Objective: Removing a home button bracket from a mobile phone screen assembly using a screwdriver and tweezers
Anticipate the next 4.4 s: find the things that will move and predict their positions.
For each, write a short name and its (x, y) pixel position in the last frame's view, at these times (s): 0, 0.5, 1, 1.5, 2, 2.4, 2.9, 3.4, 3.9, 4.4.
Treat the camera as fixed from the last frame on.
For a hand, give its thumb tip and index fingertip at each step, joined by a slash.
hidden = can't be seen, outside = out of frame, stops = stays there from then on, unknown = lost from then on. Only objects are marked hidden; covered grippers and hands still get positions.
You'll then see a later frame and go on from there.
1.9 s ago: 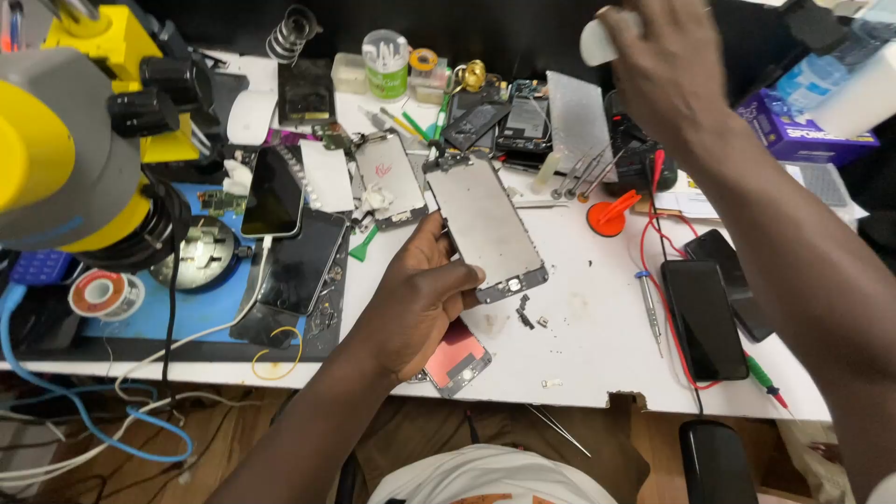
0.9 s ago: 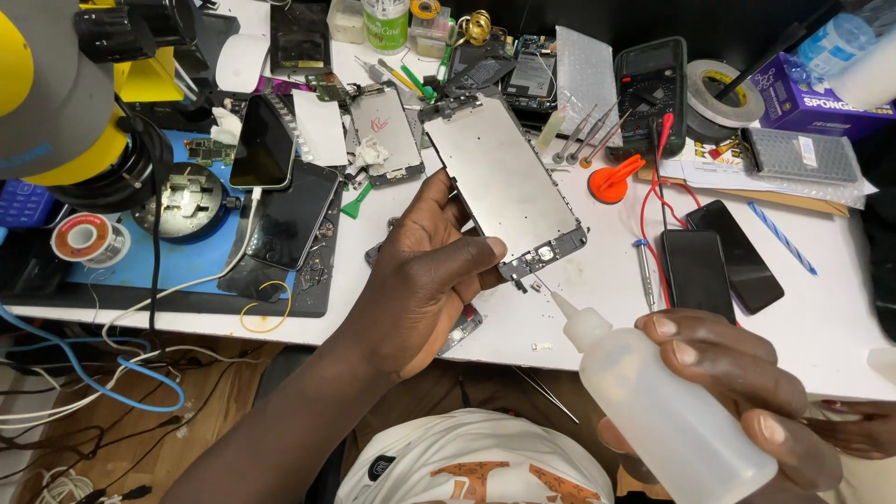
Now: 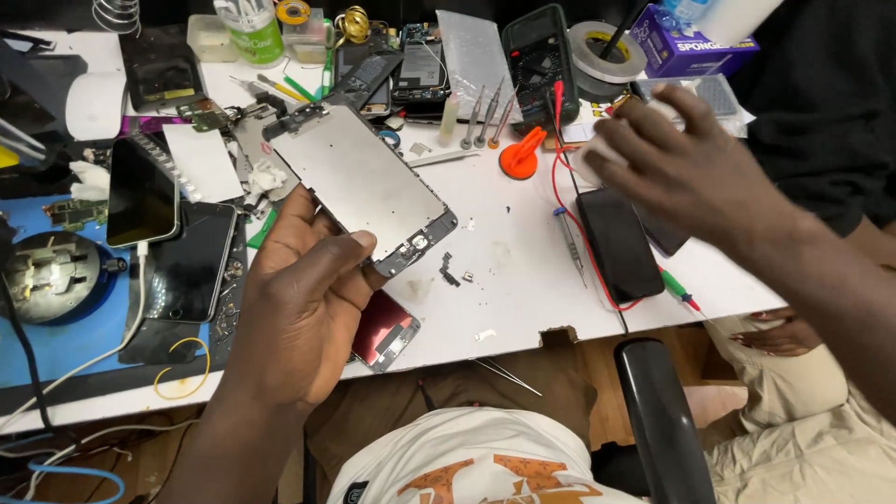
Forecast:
black phone screen assembly: (360, 186) (375, 199) (418, 207) (429, 206) (432, 215) (443, 216) stops
silver metal screen backplate: (360, 185) (375, 196) (416, 204) (429, 203) (432, 212) (443, 214) stops
translucent squeeze bottle: (605, 151) (627, 151) (650, 151) (674, 151) stops
metal tweezers: (510, 378) (510, 378) (510, 378) (506, 390) (502, 403) (674, 376) (625, 378) (605, 381) (584, 382) (584, 379)
small home button part: (419, 242) (424, 254) (454, 271) (467, 272) (469, 269) (485, 279) (494, 296) (495, 296) (492, 293) (492, 287)
left hand: (365, 234)/(359, 173) (379, 239)/(373, 171) (413, 256)/(410, 184) (427, 253)/(419, 185) (430, 252)/(393, 200) (446, 266)/(424, 207) (455, 276)/(442, 212) (456, 278)/(441, 214) (454, 277)/(438, 227) (450, 271)/(438, 223)
right hand: (636, 156)/(601, 149) (666, 150)/(668, 152) (661, 163)/(640, 148) (509, 410)/(493, 396) (526, 414)/(514, 428) (663, 414)/(635, 363) (584, 368)/(570, 339) (570, 370)/(569, 347) (559, 373)/(545, 346) (545, 367)/(540, 342)

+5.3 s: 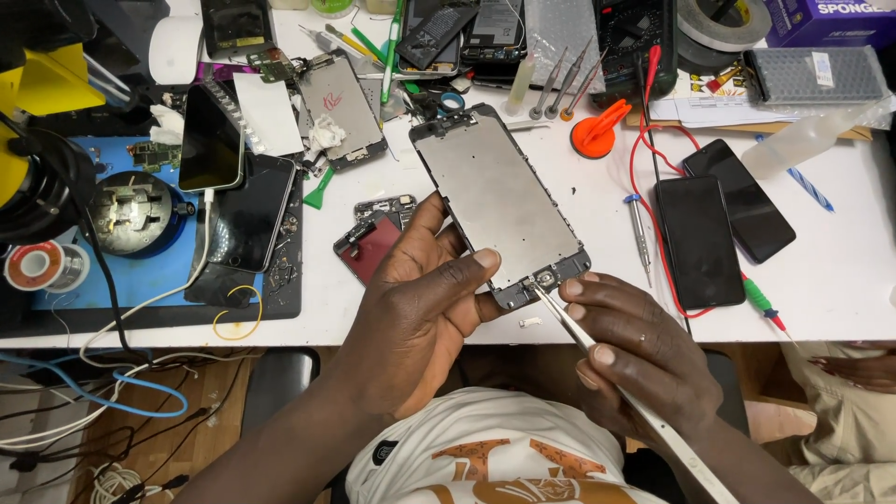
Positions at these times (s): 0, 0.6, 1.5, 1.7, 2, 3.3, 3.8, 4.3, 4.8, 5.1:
black phone screen assembly: (498, 204) (495, 191) (508, 200) (511, 203) (516, 202) (482, 180) (503, 183) (512, 187) (496, 191) (475, 207)
silver metal screen backplate: (498, 202) (495, 188) (508, 198) (511, 201) (516, 199) (482, 179) (503, 181) (512, 187) (496, 191) (475, 207)
metal tweezers: (637, 399) (710, 359) (658, 398) (651, 403) (673, 401) (615, 380) (698, 393) (686, 411) (678, 408) (672, 409)
small home button part: (545, 279) (536, 270) (543, 278) (544, 280) (551, 282) (550, 307) (560, 316) stops
left hand: (488, 250)/(481, 185) (486, 239)/(485, 171) (491, 242)/(495, 184) (494, 243)/(499, 185) (499, 245)/(506, 186) (472, 220)/(473, 165) (494, 255)/(497, 167) (510, 284)/(506, 183) (515, 284)/(481, 182) (502, 277)/(463, 182)
right hand: (589, 370)/(594, 351) (646, 341)/(645, 317) (591, 367)/(600, 348) (584, 369)/(598, 348) (599, 370)/(610, 342) (566, 351)/(579, 345) (645, 363)/(639, 354) (635, 374)/(634, 350) (630, 368)/(631, 345) (627, 368)/(627, 345)

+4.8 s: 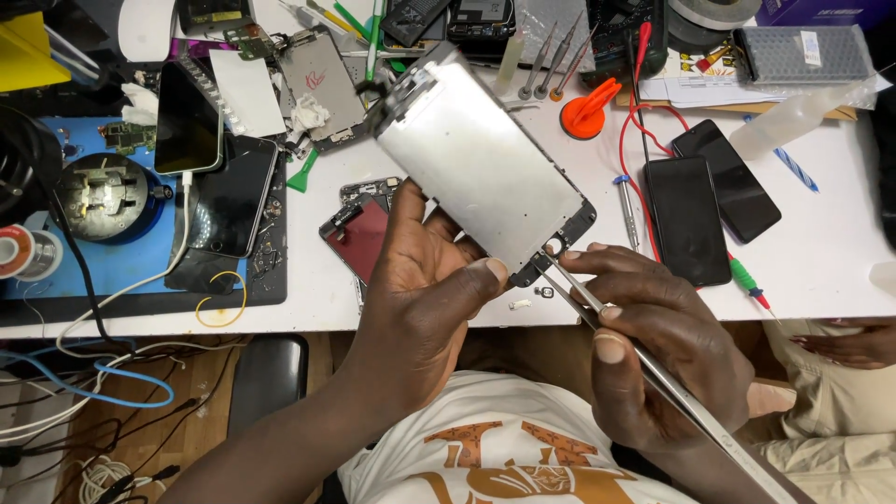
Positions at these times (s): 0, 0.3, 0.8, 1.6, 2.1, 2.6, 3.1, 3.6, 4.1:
black phone screen assembly: (480, 165) (460, 182) (451, 182) (438, 184) (436, 184) stops
silver metal screen backplate: (480, 165) (460, 182) (451, 182) (438, 184) (436, 184) stops
metal tweezers: (664, 381) (658, 382) (654, 380) (595, 375) (598, 374) (611, 371) (596, 373) (577, 370) (582, 359)
left hand: (500, 260)/(466, 156) (487, 253)/(447, 158) (481, 246)/(447, 154) (472, 248)/(440, 182) (470, 247)/(434, 178) (475, 255)/(434, 165) (482, 257)/(453, 185) (474, 252)/(444, 178) (472, 249)/(434, 182)
right hand: (616, 343)/(617, 319) (612, 342)/(613, 319) (608, 340)/(608, 320) (569, 357)/(573, 333) (568, 353)/(579, 333) (575, 338)/(581, 322) (562, 332)/(572, 317) (551, 346)/(562, 323) (557, 343)/(568, 324)

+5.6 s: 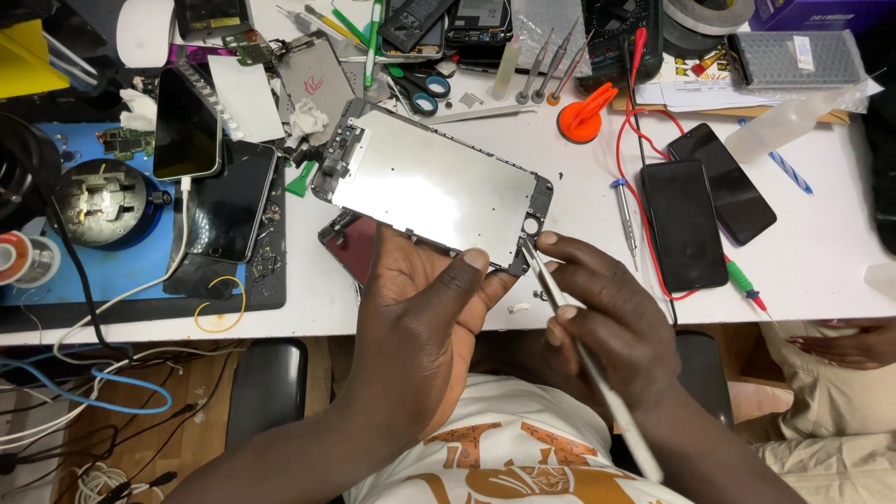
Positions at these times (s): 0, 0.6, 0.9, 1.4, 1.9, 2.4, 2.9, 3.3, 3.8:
black phone screen assembly: (434, 186) (453, 185) (503, 206) (501, 206) (503, 206) (503, 204) (500, 209) (482, 214) (457, 36)
silver metal screen backplate: (434, 186) (453, 185) (503, 206) (502, 206) (508, 206) (514, 207) (541, 201) (601, 187) (606, 224)
metal tweezers: (589, 360) (675, 344) (649, 252) (589, 267) (581, 267) (586, 267) (607, 275) (696, 267) (704, 285)
left hand: (475, 250)/(441, 202) (477, 243)/(457, 196) (503, 278)/(518, 199) (515, 267)/(523, 203) (513, 269)/(525, 212) (522, 269)/(526, 220) (506, 269)/(522, 209) (492, 239)/(501, 184) (456, 65)/(438, 9)
right hand: (558, 328)/(568, 326) (630, 315)/(630, 289) (606, 229)/(612, 202) (525, 293)/(551, 242) (536, 283)/(550, 237) (530, 291)/(553, 240) (575, 259)/(577, 230) (631, 229)/(635, 222) (649, 249)/(632, 237)

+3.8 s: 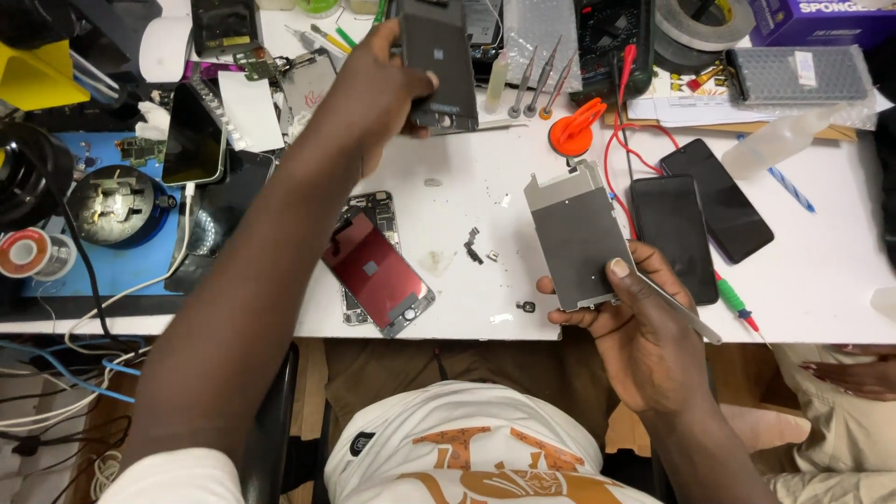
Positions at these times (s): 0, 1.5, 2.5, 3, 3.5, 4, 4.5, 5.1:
black phone screen assembly: (437, 56) (535, 25) hidden hidden hidden hidden hidden hidden
silver metal screen backplate: (578, 238) (586, 243) (561, 265) (541, 268) (527, 265) stops
metal tweezers: (672, 302) (668, 331) (586, 308) (579, 353) (607, 354) (630, 383) (629, 365) (680, 305)
replacement phone screen: (375, 272) (375, 272) (371, 269) (362, 269) (395, 241) (420, 236) (428, 242) (457, 283)
red protective film: (375, 272) (375, 272) (371, 269) (365, 268) (407, 237) (437, 232) (445, 238) (477, 245)
left hand: (435, 83)/(421, 30) (476, 14)/(470, 11) (364, 265)/(307, 241) (365, 260)/(303, 232) (389, 190)/(396, 196) (415, 180)/(449, 177) (431, 185)/(465, 197) (423, 180)/(527, 258)
right hand: (616, 264)/(604, 252) (632, 288)/(615, 270) (548, 306)/(576, 284) (549, 324)/(542, 291) (534, 334)/(548, 310) (566, 363)/(571, 346) (562, 354)/(565, 336) (636, 311)/(635, 287)

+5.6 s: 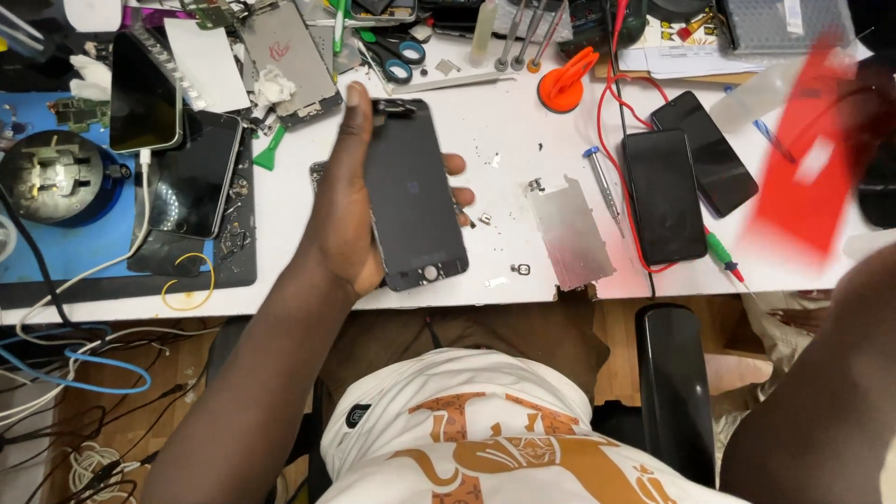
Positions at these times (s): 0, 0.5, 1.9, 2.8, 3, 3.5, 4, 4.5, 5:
silver metal screen backplate: (571, 234) (564, 229) (453, 245) (451, 234) (442, 222) (447, 219) (448, 216) (484, 209) (516, 227)
metal tweezers: (634, 288) (598, 301) (535, 386) (533, 344) (589, 355) (582, 288) (577, 284) (636, 245) (622, 200)
replacement phone screen: (412, 193) (431, 198) (458, 232) (459, 230) (445, 219) (449, 212) (450, 209) (486, 208) (516, 230)
red protective film: (812, 154) (677, 81) stops
left hand: (353, 94)/(436, 134) (425, 160)/(456, 145) (344, 158)/(510, 185) (458, 180)/(512, 186) (454, 198)/(483, 153) (454, 192)/(505, 162) (458, 185)/(487, 154) (498, 220)/(506, 164) (524, 245)/(530, 180)
right hand: (765, 264)/(737, 259) (574, 310)/(581, 297) (485, 360)/(486, 356) (473, 334)/(470, 325) (518, 349)/(535, 332) (527, 275)/(543, 245) (514, 275)/(539, 252) (573, 211)/(599, 194) (549, 189)/(594, 164)

